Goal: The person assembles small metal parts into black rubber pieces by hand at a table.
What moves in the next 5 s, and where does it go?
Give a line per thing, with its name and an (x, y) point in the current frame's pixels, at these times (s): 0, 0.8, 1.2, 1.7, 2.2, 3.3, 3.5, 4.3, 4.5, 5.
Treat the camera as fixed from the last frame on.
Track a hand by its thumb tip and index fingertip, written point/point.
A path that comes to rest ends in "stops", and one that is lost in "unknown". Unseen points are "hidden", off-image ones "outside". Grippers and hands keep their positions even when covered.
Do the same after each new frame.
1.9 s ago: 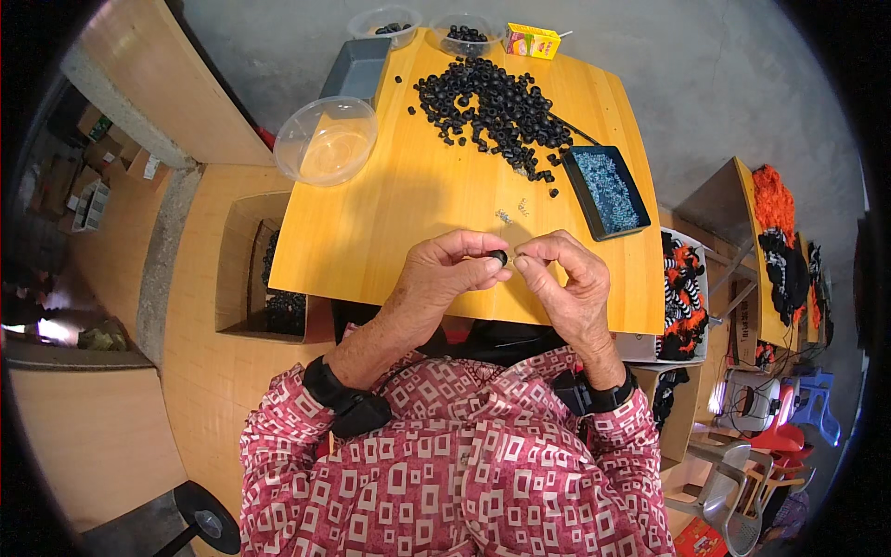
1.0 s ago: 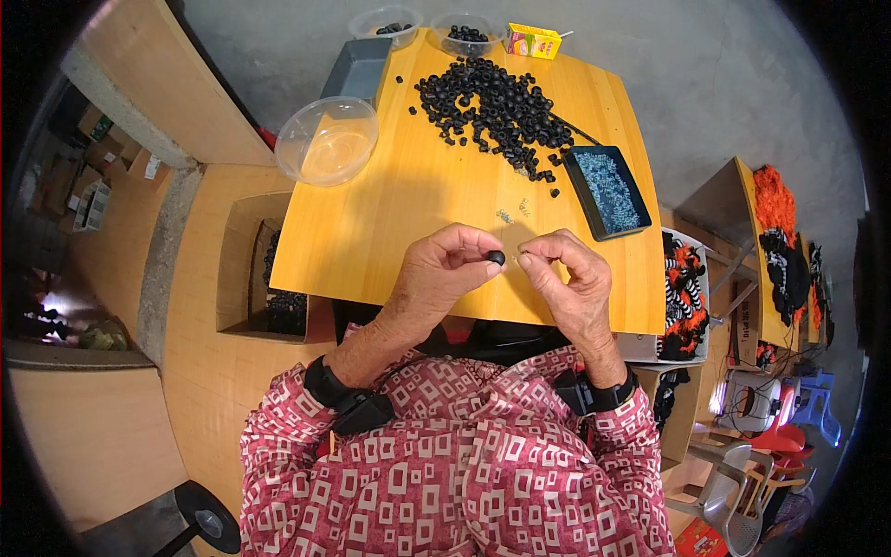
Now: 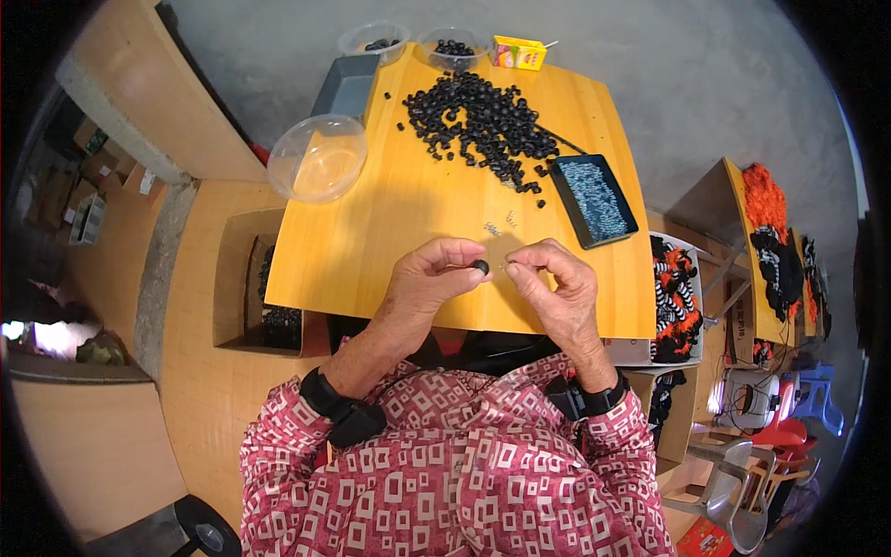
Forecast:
black cylindrical housing: (480, 266) (487, 255) (484, 254) (460, 222) (475, 248) (475, 256) (479, 262) stops
small metal spring: (505, 265) (515, 260) (520, 260) (671, 183) (528, 236) (497, 257) (489, 259) (485, 262) hidden hidden
left hand: (478, 275)/(478, 259) (484, 264)/(488, 246) (478, 265)/(479, 245) (461, 236)/(458, 210) (472, 257)/(474, 236) (469, 267)/(466, 245) (471, 271)/(469, 251) (464, 264)/(467, 251) (459, 264)/(460, 257) (462, 268)/(469, 252)
right hand: (514, 270)/(517, 262) (523, 263)/(523, 256) (523, 257)/(523, 249) (670, 190)/(663, 178) (542, 236)/(537, 230) (503, 263)/(502, 252) (497, 267)/(498, 254) (493, 270)/(493, 257) (486, 275)/(487, 260) (486, 282)/(487, 271)

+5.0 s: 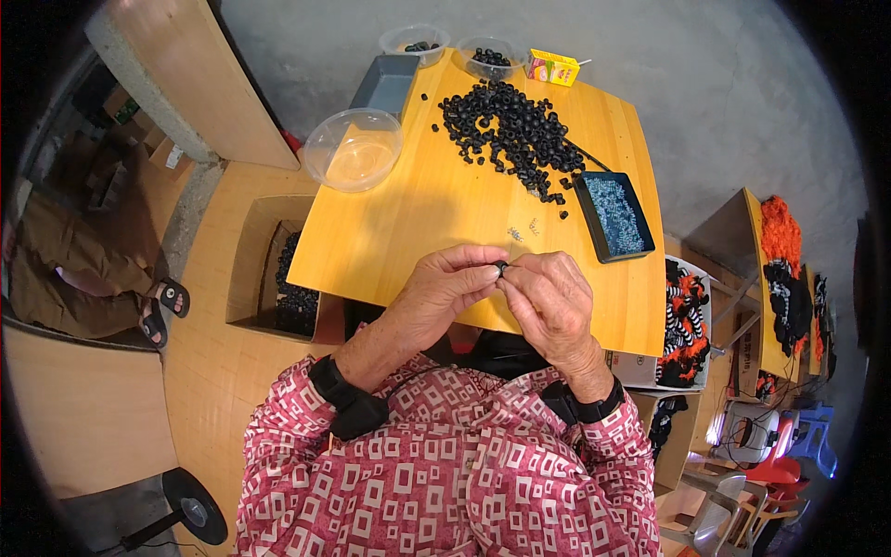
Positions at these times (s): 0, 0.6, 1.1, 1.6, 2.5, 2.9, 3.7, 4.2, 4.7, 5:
black cylindrical housing: (500, 267) (494, 276) (485, 267) (492, 265) (496, 270) (500, 264) (514, 282) (513, 288) stops
small black plunger insert: (562, 214) (562, 214) (549, 234) (531, 258) (524, 273) (520, 268) (527, 282) (520, 288) stops
left hand: (487, 269)/(496, 254) (483, 279)/(492, 265) (473, 268)/(482, 256) (482, 267)/(490, 256) (489, 270)/(496, 261) (492, 269)/(501, 257) (503, 283)/(512, 273) (503, 289)/(512, 279) (502, 296)/(510, 284) (503, 297)/(512, 284)
right hand: (510, 284)/(512, 273) (510, 288)/(511, 274) (568, 222)/(568, 212) (534, 268)/(536, 254) (528, 285)/(527, 268) (527, 284)/(529, 265) (535, 291)/(532, 276) (529, 295)/(524, 278) (524, 299)/(515, 280) unknown

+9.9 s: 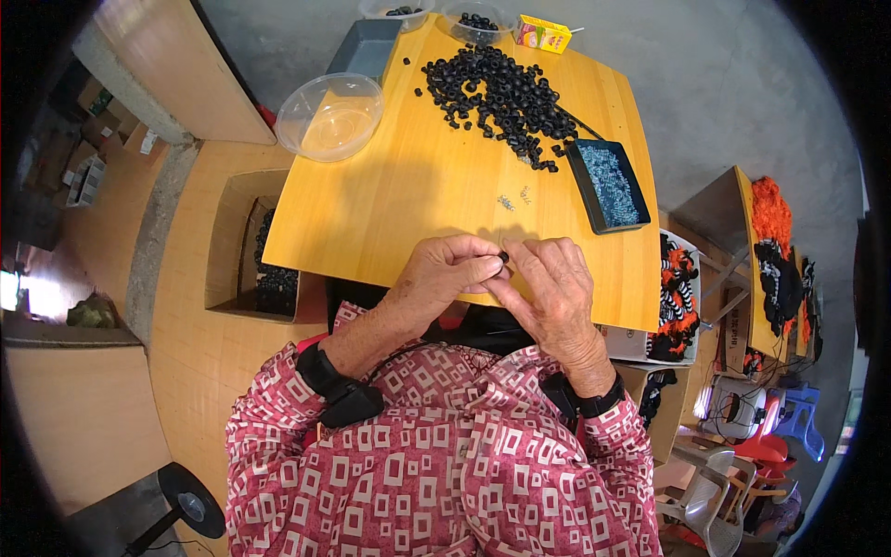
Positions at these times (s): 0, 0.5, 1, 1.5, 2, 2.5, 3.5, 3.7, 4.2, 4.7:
right hand: (502, 278)/(512, 245) (502, 273)/(518, 251) (502, 273)/(520, 268) (495, 268)/(515, 265) (497, 274)/(516, 268) (488, 270)/(508, 262) (492, 266)/(505, 239) (496, 265)/(510, 239) (495, 271)/(508, 244) (501, 271)/(515, 254)

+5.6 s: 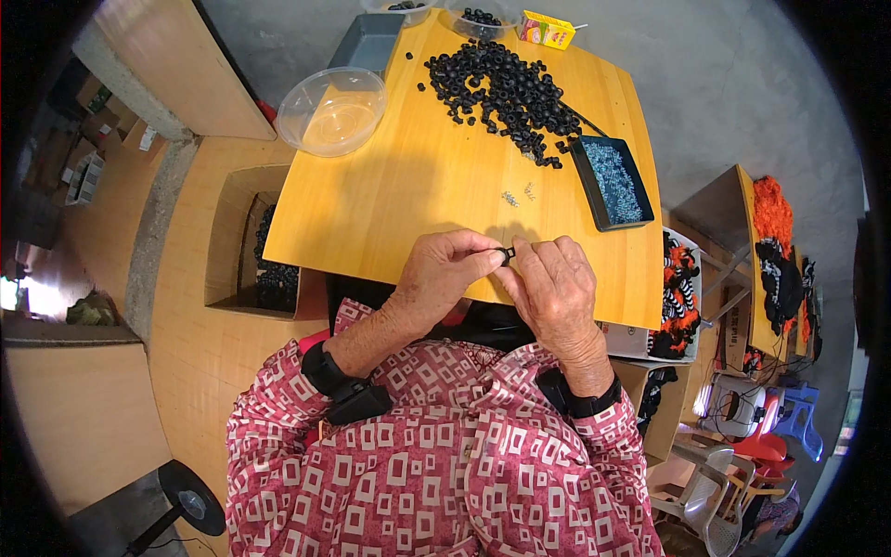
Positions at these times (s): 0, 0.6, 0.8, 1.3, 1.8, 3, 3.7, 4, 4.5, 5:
small black plunger insert: (511, 252) (520, 255) (523, 253) (529, 252) (516, 253) (525, 265) (529, 264) (524, 266) stops
left hand: (495, 260)/(498, 258) (502, 259)/(513, 255) (501, 256)/(512, 252) (502, 256)/(512, 254) (501, 257)/(513, 255) (508, 279)/(516, 267) (503, 277)/(516, 264) (502, 276)/(514, 265) (501, 276)/(512, 271) (500, 273)/(509, 273)
right hand: (505, 267)/(522, 249) (518, 269)/(518, 246) (526, 265)/(522, 244) (534, 260)/(537, 249) (521, 263)/(522, 252) (530, 274)/(533, 257) (540, 273)/(542, 259) (537, 277)/(538, 259) (531, 289)/(525, 264) (519, 285)/(518, 264)

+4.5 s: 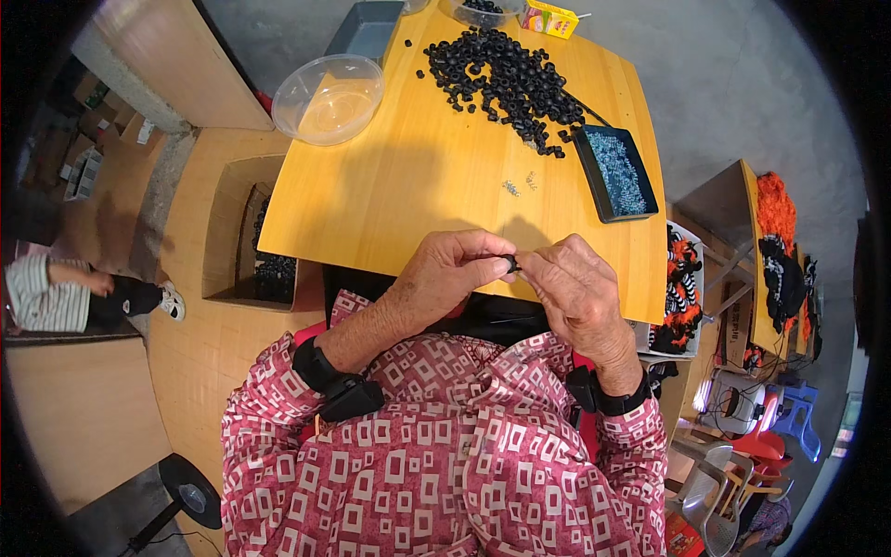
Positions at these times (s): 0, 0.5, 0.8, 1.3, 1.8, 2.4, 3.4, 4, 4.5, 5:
left hand: (503, 268)/(514, 263) (502, 265)/(511, 265) (506, 262)/(515, 264) (507, 265)/(520, 258) (505, 263)/(519, 255) (501, 265)/(514, 260) (497, 249)/(504, 246) (496, 237)/(504, 240) (496, 247)/(501, 245) (492, 211)/(517, 221)
right hand: (534, 281)/(528, 256) (522, 277)/(520, 256) (524, 271)/(528, 250) (533, 268)/(535, 253) (535, 262)/(538, 252) (529, 268)/(528, 250) (501, 266)/(509, 238) (503, 256)/(516, 232) (499, 257)/(512, 237) (492, 256)/(508, 245)

